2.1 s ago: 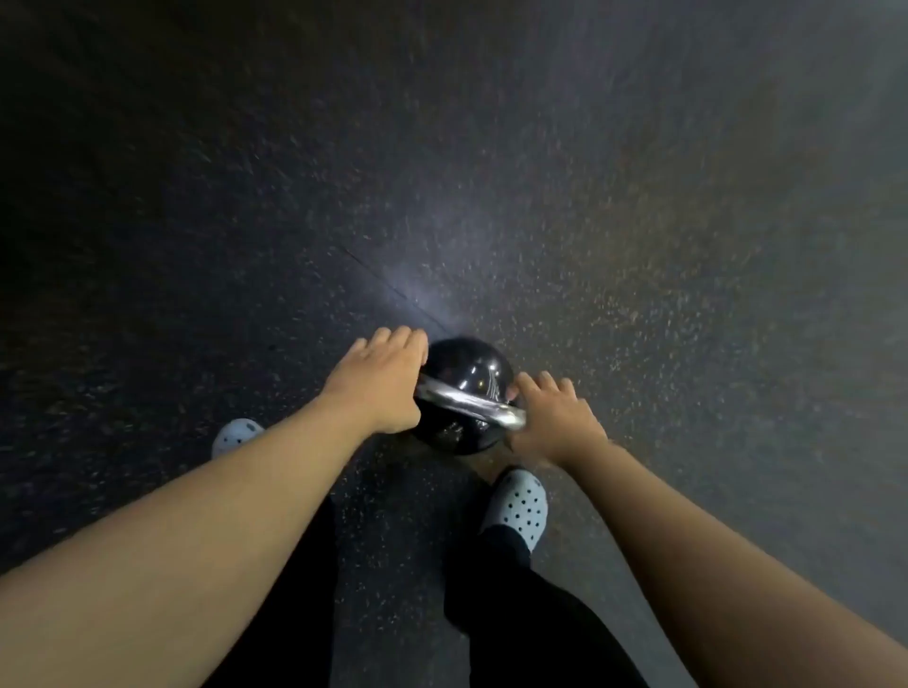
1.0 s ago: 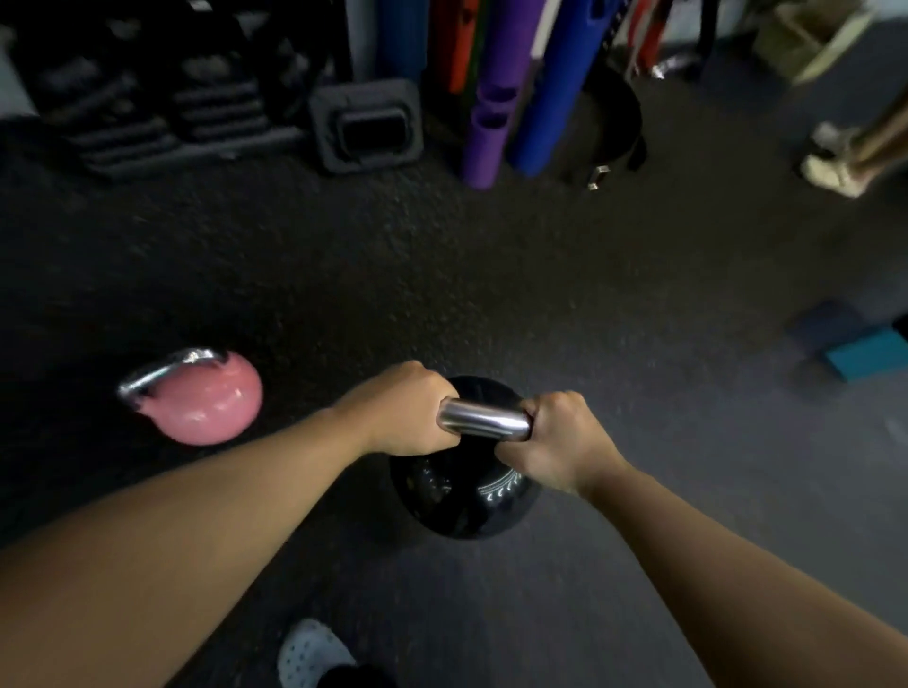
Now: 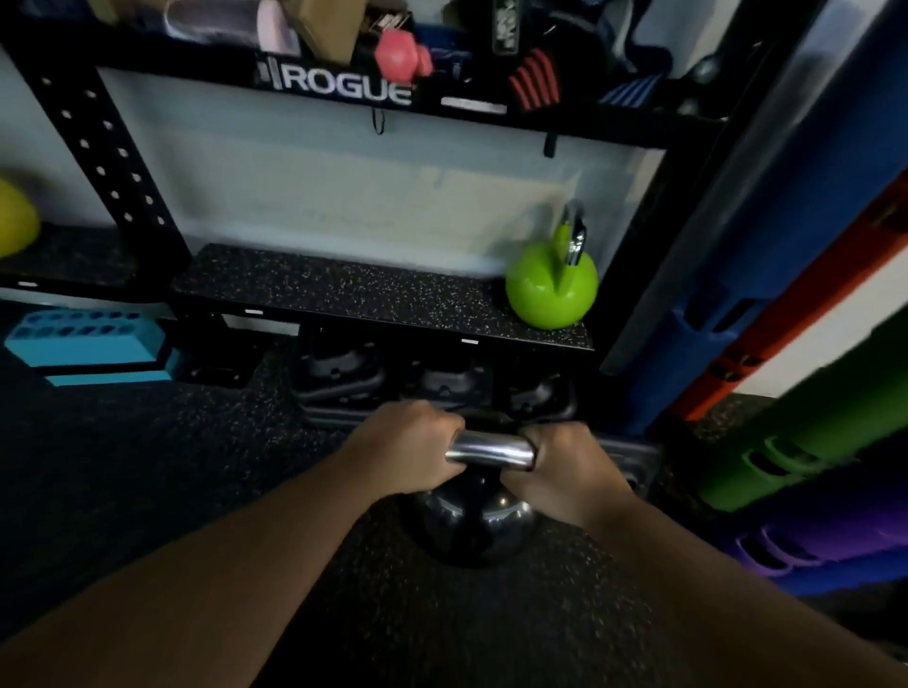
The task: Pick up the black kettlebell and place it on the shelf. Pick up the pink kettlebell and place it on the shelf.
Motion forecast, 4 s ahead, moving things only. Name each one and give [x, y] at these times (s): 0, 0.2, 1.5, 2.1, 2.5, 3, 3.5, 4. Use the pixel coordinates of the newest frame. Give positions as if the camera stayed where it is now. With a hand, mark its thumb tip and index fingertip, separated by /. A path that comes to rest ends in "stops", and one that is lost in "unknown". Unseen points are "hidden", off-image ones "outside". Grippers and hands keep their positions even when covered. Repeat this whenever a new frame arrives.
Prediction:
black kettlebell: [477, 489] [458, 398] [441, 261] [447, 245] stops
pink kettlebell: outside outside outside outside outside outside outside [254, 581]
left hand: [459, 447]/[447, 445] [442, 358]/[435, 352] [433, 218]/[429, 205] [272, 304]/[274, 285] outside/[25, 668] outside outside [201, 545]/[190, 545]
right hand: [512, 464]/[516, 465] [485, 368]/[487, 368] [458, 225]/[464, 212] [327, 266]/[318, 251] [106, 585]/[93, 568] outside outside [241, 531]/[252, 521]

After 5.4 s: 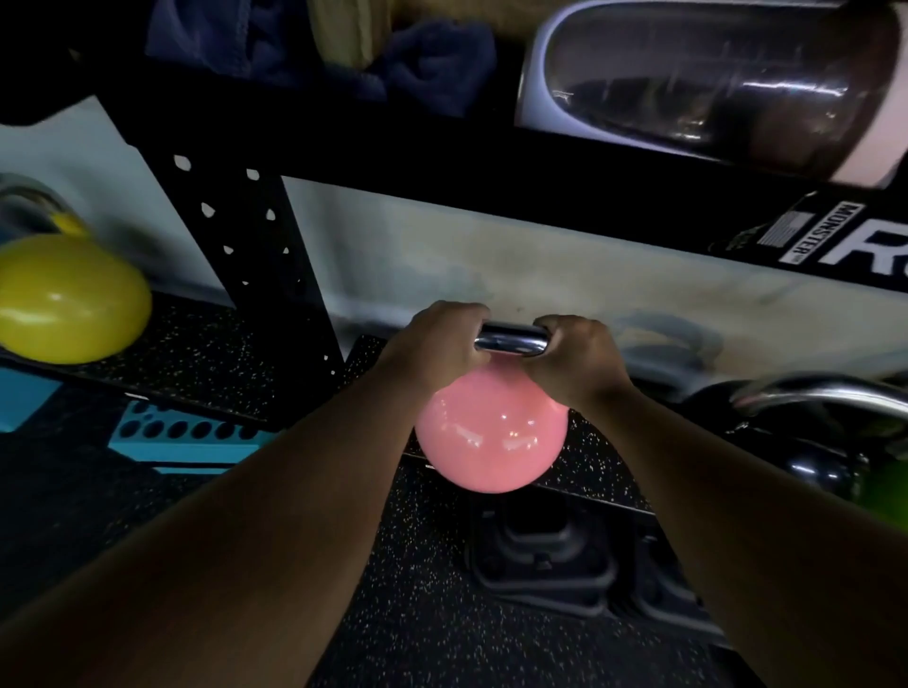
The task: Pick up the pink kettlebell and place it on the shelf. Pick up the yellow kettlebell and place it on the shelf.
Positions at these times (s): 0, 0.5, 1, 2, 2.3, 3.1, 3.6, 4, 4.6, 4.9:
yellow kettlebell: outside outside outside outside outside outside outside [81, 490] [211, 368] [227, 359]
left hand: [478, 349]/[480, 335] [477, 349]/[484, 287] [212, 505]/[207, 443] unknown
right hand: [530, 354]/[523, 344] [519, 361]/[512, 308] [322, 438]/[305, 400] unknown

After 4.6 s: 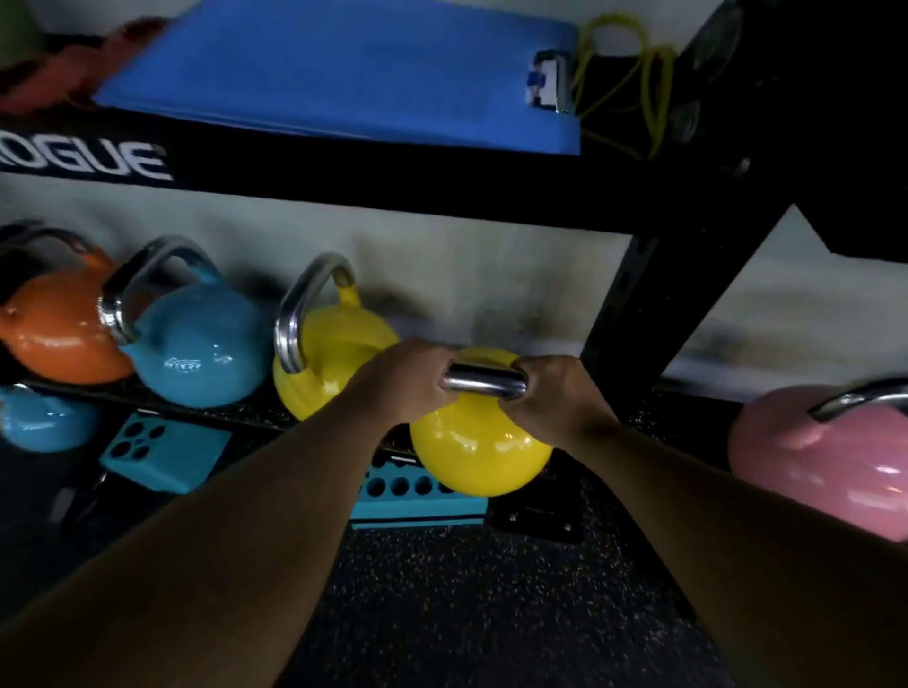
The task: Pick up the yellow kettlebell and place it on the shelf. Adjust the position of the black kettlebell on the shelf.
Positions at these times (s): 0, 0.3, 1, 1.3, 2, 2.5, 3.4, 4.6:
yellow kettlebell: [481, 426] [484, 410] [484, 407] [496, 409] stops
left hand: [457, 390]/[459, 378] [462, 358]/[462, 344] [452, 368]/[433, 315] [474, 444]/[449, 434] outside outside outside outside
right hand: [507, 391]/[506, 382] [515, 358]/[511, 352] [511, 363]/[522, 319] [583, 417]/[584, 362] outside outside outside outside

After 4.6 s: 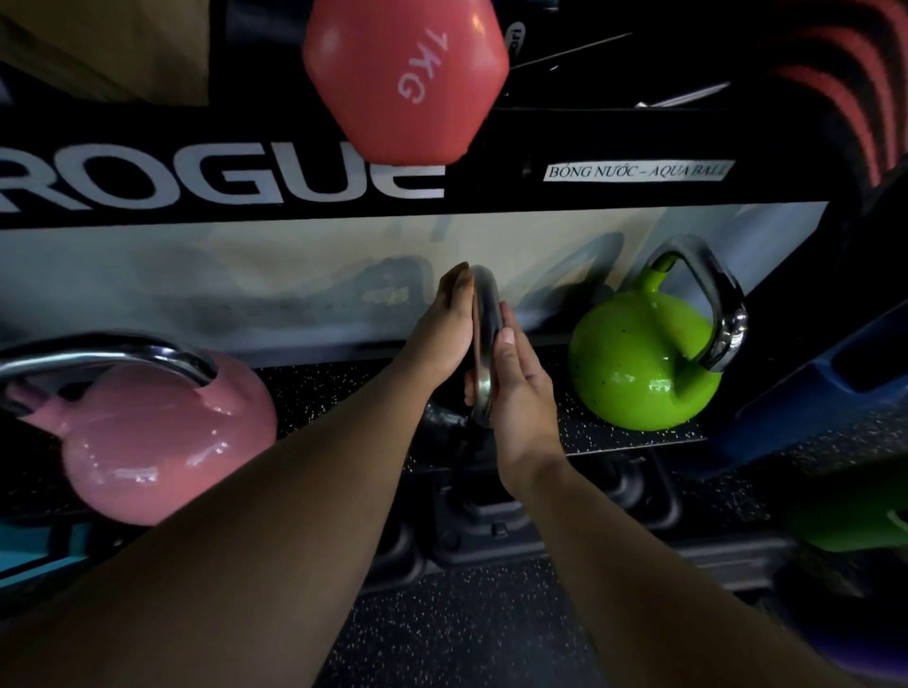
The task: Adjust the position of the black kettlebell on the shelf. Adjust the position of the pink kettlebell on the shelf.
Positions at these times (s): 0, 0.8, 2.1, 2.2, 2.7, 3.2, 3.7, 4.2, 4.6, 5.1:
black kettlebell: [465, 400] [465, 402] [439, 381] stops
pink kettlebell: [165, 433] [165, 433] [175, 427] [166, 423] [156, 427] [152, 423] [154, 423] [156, 423] [152, 418] [161, 411]
left hand: [464, 272]/[465, 263] [463, 271]/[462, 262] [35, 307]/[42, 332] [42, 293]/[55, 307] [46, 290]/[129, 305] [60, 278]/[131, 290] [51, 281]/[120, 286] [55, 284]/[127, 292] [28, 322]/[99, 333] outside
right hand: [501, 333]/[497, 304] [501, 331]/[493, 303] [51, 338]/[99, 359] [58, 344]/[84, 366] [64, 348]/[73, 318] [46, 348]/[70, 314] [46, 344]/[77, 317] [52, 347]/[71, 316] [69, 364]/[100, 329] [51, 477]/[92, 471]

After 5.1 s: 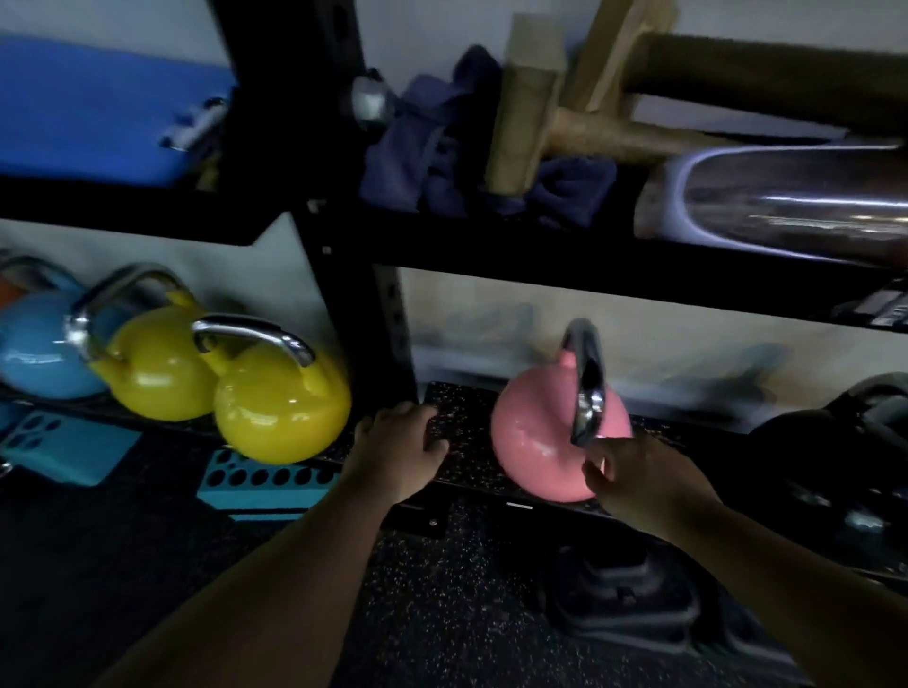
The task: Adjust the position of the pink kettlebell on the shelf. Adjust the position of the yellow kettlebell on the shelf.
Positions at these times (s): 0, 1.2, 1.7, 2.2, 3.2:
yellow kettlebell: [281, 397] [272, 399] [281, 388] [269, 383] [272, 385]
left hand: [446, 435]/[433, 405] [208, 308]/[189, 317] [232, 295]/[244, 292] [243, 282]/[267, 279] [249, 283]/[274, 278]
right hand: [587, 466]/[590, 467] [251, 326]/[276, 326] [267, 326]/[268, 322] [240, 327]/[254, 313] [238, 324]/[256, 307]

